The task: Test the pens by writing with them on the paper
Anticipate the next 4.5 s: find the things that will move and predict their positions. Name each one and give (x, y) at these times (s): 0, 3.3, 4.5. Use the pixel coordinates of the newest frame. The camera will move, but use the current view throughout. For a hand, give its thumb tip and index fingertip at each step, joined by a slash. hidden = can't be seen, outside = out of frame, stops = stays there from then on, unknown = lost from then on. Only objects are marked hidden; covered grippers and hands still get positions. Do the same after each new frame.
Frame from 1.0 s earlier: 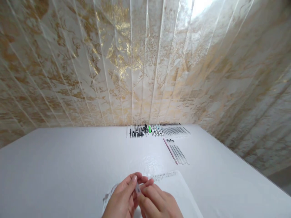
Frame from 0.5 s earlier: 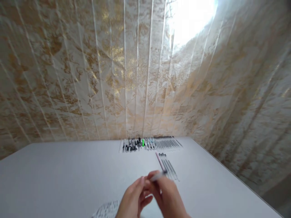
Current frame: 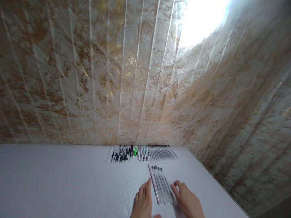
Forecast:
clear gel pen with black end: (170, 188) (160, 183) (160, 183)
clear gel pen with black end: hidden (111, 189) (109, 203)
left hand: outside/(148, 181) (93, 199)/(106, 195) (95, 194)/(96, 191)

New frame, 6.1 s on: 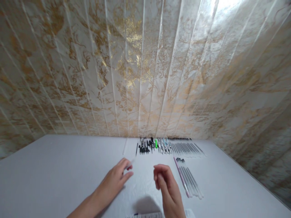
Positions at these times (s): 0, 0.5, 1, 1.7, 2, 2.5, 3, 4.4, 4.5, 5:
clear gel pen with black end: hidden hidden hidden (140, 180) (139, 182) (140, 187) (140, 186) stops
thin clear pen refill: (130, 164) (135, 143) (134, 147) stops
left hand: (131, 171)/(130, 172) (135, 145)/(137, 141) (131, 150)/(134, 149) (139, 182)/(143, 184) (140, 184)/(143, 186) (139, 186)/(143, 188) (140, 188)/(146, 188) (137, 187)/(145, 184) (137, 186)/(144, 184) (135, 186)/(144, 181)

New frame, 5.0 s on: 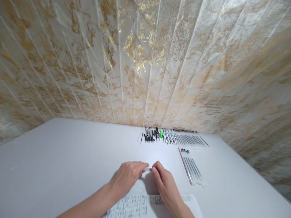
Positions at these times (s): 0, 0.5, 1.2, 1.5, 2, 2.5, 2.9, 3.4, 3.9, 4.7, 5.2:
clear gel pen with black end: (146, 170) (147, 169) (167, 170) (176, 172) (191, 189) (163, 159) (158, 156) (159, 163) stops
white paper with handwriting: (151, 209) (151, 209) (151, 209) (151, 209) (150, 198) (148, 183) stops
left hand: (141, 170)/(149, 166) (141, 169)/(149, 164) (144, 162)/(164, 171) (155, 181)/(155, 192) (126, 190)/(128, 192) (139, 157)/(139, 157) (137, 157)/(137, 156) (139, 151)/(140, 153) (139, 151)/(140, 154) stops
right hand: (152, 168)/(155, 177) (151, 167)/(155, 178) (157, 172)/(149, 181) (163, 174)/(151, 176) (169, 177)/(165, 178) (152, 158)/(155, 161) (147, 159)/(150, 165) stops

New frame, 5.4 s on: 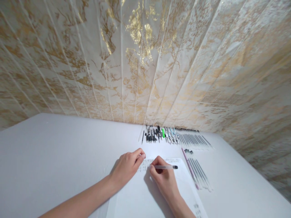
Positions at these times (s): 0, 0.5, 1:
left hand: (144, 155)/(144, 161) (142, 150)/(144, 159) (143, 150)/(150, 152)
right hand: (152, 166)/(155, 171) (152, 167)/(154, 171) (155, 165)/(152, 165)

